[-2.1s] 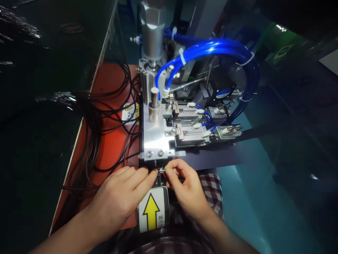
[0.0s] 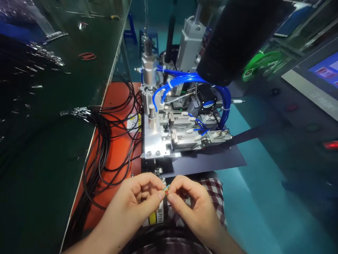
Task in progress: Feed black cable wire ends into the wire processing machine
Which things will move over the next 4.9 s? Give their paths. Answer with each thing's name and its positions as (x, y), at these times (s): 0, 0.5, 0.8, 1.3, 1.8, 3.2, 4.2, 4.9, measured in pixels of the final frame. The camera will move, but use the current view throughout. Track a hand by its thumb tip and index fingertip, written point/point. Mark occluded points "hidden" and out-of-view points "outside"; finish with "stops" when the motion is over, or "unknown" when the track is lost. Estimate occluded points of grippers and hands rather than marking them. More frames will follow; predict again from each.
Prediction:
black cable with stripped wire ends: (165, 190) (164, 193) (164, 195) (167, 207) (164, 199) (164, 198) (159, 169) (160, 170)
left hand: (169, 192)/(164, 195) (169, 195)/(161, 196) (168, 199)/(162, 198) (169, 210)/(161, 209) (167, 200)/(160, 202) (167, 199)/(162, 202) (149, 179)/(157, 171) (149, 180)/(159, 171)
right hand: (168, 194)/(169, 198) (169, 198)/(167, 198) (169, 194)/(169, 197) (169, 199)/(170, 202) (166, 199)/(168, 200) (167, 194)/(169, 201) (165, 167)/(166, 171) (166, 168)/(166, 171)

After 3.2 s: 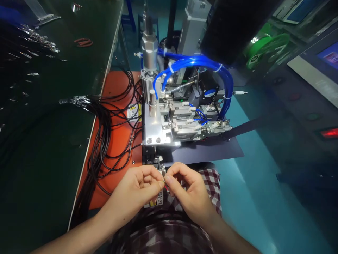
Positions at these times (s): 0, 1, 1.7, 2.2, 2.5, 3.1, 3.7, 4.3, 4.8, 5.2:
black cable with stripped wire ends: (164, 181) (159, 157) (160, 158) (159, 158) stops
left hand: (166, 182)/(161, 185) (149, 165)/(156, 158) (149, 167)/(159, 158) (149, 166)/(157, 159) (148, 164)/(156, 158) (144, 166)/(155, 160) (143, 166)/(155, 158) (146, 164)/(156, 159) (146, 164)/(154, 161) (143, 164)/(153, 160)
right hand: (167, 178)/(168, 184) (164, 155)/(165, 159) (165, 156)/(165, 159) (165, 154)/(165, 160) (162, 154)/(163, 158) (163, 154)/(164, 159) (165, 161)/(165, 166) (166, 155)/(165, 161) (163, 153)/(164, 159) (163, 153)/(163, 159)

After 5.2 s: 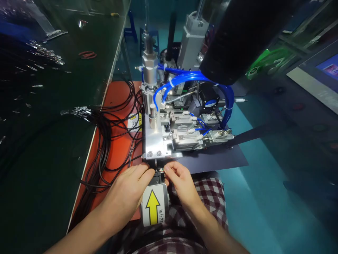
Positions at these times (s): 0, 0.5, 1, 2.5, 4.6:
left hand: (143, 178)/(154, 174) (134, 195)/(151, 175) (143, 186)/(156, 171) (129, 176)/(133, 159) (78, 208)/(97, 188)
right hand: (164, 165)/(165, 172) (164, 166)/(165, 172) (165, 168)/(164, 173) (183, 180)/(178, 184) (166, 221)/(157, 214)

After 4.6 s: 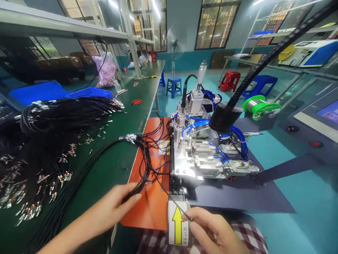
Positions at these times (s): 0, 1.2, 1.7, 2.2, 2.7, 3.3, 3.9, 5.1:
black cable with stripped wire ends: (184, 213) (190, 211) (190, 196) (187, 200) (187, 199) (190, 202) stops
left hand: (139, 193)/(144, 188) (183, 215)/(183, 220) (189, 199)/(188, 198) (189, 201)/(190, 195) (187, 193)/(184, 200) (193, 201)/(187, 204) (187, 210)/(188, 212) (190, 199)/(187, 205)
right hand: (193, 223)/(185, 221) (198, 213)/(194, 206) (200, 196)/(197, 198) (189, 201)/(189, 206) (190, 205)/(191, 210) (193, 201)/(195, 209) (199, 206)/(201, 212) (193, 204)/(192, 207)

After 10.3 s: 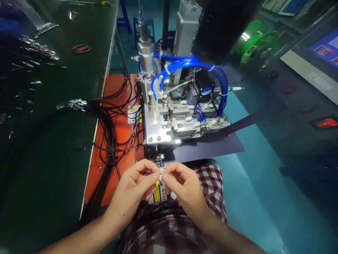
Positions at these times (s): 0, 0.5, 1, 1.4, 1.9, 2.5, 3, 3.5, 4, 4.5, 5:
black cable with stripped wire ends: (161, 174) (160, 175) (161, 175) (161, 176) (160, 175) (160, 174) (162, 175) (162, 174) (164, 172) (162, 157) (162, 156)
left hand: (159, 172)/(157, 176) (160, 173)/(158, 176) (160, 174)/(157, 177) (164, 175)/(159, 177) (162, 173)/(157, 179) (162, 174)/(158, 178) (162, 175)/(157, 179) (163, 174)/(159, 177) (164, 172)/(161, 175) (150, 164)/(161, 157) (150, 166)/(161, 155)
right hand: (162, 176)/(163, 178) (161, 174)/(162, 175) (162, 174)/(163, 176) (164, 175)/(165, 177) (164, 174)/(163, 174) (162, 174)/(161, 175) (165, 172)/(165, 176) (165, 173)/(165, 177) (166, 172)/(168, 178) (166, 154)/(168, 159) (165, 155)/(167, 160)

